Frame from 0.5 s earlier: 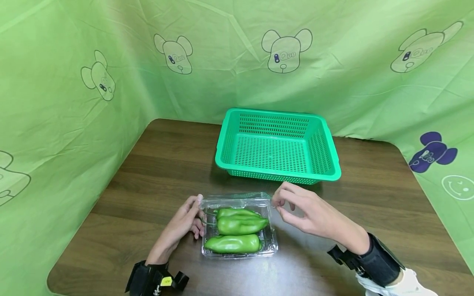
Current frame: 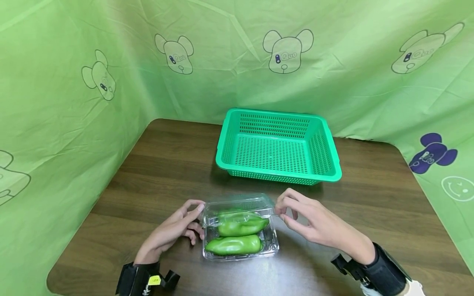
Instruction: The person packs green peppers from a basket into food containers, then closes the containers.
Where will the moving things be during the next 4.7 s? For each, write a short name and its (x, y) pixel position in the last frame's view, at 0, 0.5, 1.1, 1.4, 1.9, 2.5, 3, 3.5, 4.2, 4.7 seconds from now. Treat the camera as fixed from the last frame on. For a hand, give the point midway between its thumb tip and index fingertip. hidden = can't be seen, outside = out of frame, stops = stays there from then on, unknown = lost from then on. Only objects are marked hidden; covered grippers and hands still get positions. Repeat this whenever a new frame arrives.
green pepper: (235, 245) (235, 245) (235, 245) (235, 245) (240, 243) (241, 242) (239, 235) stops
left hand: (208, 208) (204, 209) (205, 212) (204, 215) (210, 226) (215, 235) (215, 232) (220, 229) (218, 229) (214, 224)
right hand: (285, 220) (286, 223) (283, 230) (282, 231) (282, 232) (280, 231) stops

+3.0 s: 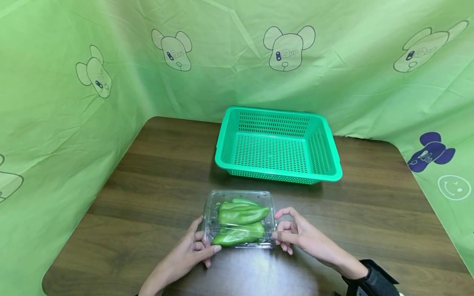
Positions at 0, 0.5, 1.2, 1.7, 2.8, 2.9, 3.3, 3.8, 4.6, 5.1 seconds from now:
green pepper: (239, 235) (239, 232) (237, 234) (237, 234) (238, 234) (238, 234) (236, 231) (235, 233) (233, 233) (228, 226)
left hand: (214, 232) (220, 229) (217, 230) (213, 224) (214, 226) (214, 226) (213, 226) (214, 225) (217, 225) (218, 223)
right hand: (279, 229) (278, 229) (277, 231) (277, 231) (277, 230) (277, 230) (278, 221) (244, 232) (232, 234) (232, 229)

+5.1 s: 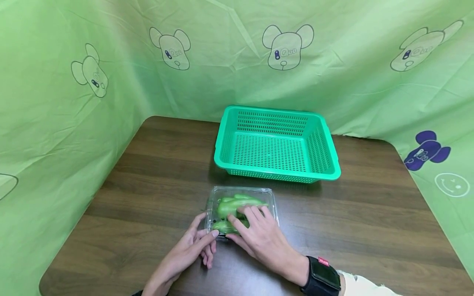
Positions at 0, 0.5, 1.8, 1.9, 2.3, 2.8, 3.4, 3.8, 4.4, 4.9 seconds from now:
green pepper: (228, 226) (235, 226) (241, 228) stops
left hand: (218, 223) (218, 223) (217, 220) (217, 219) (216, 225) (217, 227) (216, 229) (219, 231) stops
right hand: (232, 228) (244, 221) (281, 247) stops

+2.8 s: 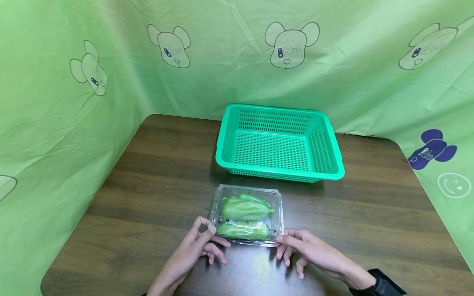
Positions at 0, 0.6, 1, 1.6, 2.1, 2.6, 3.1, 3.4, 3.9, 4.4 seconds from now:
clear plastic clamshell container: (247, 215) (247, 214) (247, 215) (247, 214) (247, 214) (249, 214) (253, 216) (261, 217) (272, 220) hidden
green pepper: (244, 230) (244, 229) (244, 229) (245, 229) (246, 230) (247, 229) (251, 230) (258, 232) (270, 235) hidden
left hand: (219, 230) (218, 232) (221, 233) (223, 236) (222, 237) (225, 236) (229, 237) (236, 239) (246, 243) unknown
right hand: (282, 248) (281, 249) (281, 248) (282, 247) (283, 248) (282, 248) (287, 251) (295, 253) (306, 257) unknown

